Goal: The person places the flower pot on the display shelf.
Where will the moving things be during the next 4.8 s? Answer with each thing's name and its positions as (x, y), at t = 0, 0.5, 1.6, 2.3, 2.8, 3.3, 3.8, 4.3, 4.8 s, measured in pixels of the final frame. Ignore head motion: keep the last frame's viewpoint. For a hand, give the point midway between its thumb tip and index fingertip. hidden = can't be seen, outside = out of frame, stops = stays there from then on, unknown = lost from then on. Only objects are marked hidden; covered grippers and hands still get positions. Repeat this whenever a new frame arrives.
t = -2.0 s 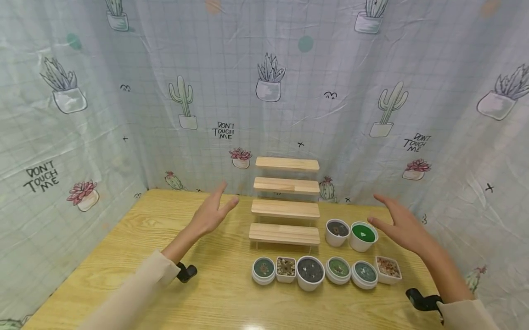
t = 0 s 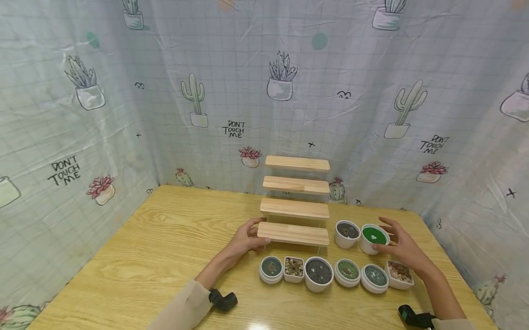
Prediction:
white round pot with bright green filling: (374, 238) (374, 239) (378, 233) (379, 224) (374, 215) (371, 208) (364, 199) (359, 193) (354, 188)
right hand: (376, 232) (373, 235) (376, 230) (378, 220) (372, 210) (370, 203) (362, 194) (357, 189) (352, 183)

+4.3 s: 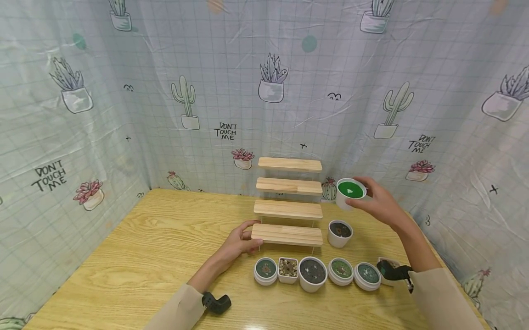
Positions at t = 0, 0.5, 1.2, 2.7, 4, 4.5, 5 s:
white round pot with bright green filling: (350, 193) (346, 188) (337, 181) (313, 165) (290, 152) (282, 152) (280, 152)
right hand: (349, 189) (344, 184) (335, 176) (312, 158) (288, 149) (281, 147) (280, 148)

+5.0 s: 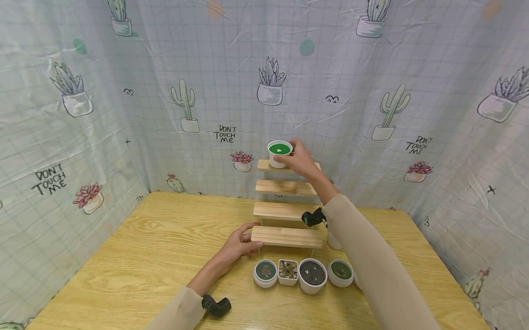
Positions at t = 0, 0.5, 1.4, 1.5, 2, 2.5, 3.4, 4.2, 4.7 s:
right hand: (279, 150) (280, 151) (279, 152) (279, 152) (283, 153) (293, 154) (341, 182) (347, 213) (345, 220)

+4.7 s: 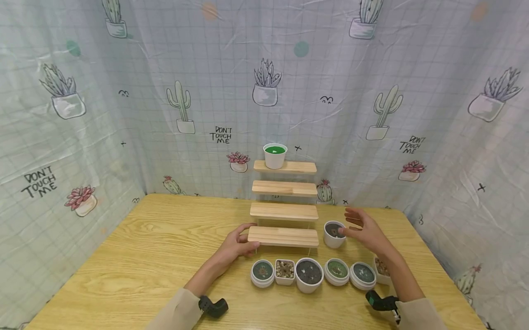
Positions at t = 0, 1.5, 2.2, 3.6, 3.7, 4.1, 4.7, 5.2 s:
white round pot with dark gray filling: (335, 234) (335, 234) (336, 233) (337, 232) (337, 232) (340, 230) (342, 227) (346, 223)
right hand: (341, 218) (336, 228) (334, 228) (336, 227) (336, 226) (337, 224) (340, 221) (342, 217)

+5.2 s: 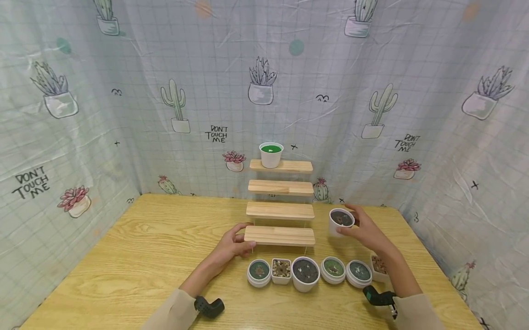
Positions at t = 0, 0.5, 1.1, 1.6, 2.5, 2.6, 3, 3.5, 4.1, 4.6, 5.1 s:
white round pot with dark gray filling: (341, 223) (343, 220) (339, 219) (338, 213) (329, 184) (326, 181) (317, 171) (307, 160) (299, 155) stops
right hand: (339, 216) (341, 213) (337, 214) (335, 209) (326, 180) (323, 177) (314, 168) (304, 155) (295, 151) stops

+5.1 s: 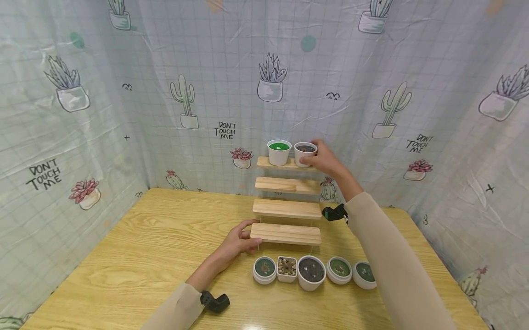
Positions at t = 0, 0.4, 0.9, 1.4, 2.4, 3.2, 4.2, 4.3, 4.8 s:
right hand: (304, 150) (306, 151) (314, 154) (326, 164) (372, 217) (381, 243) (389, 266) (389, 267) (388, 270)

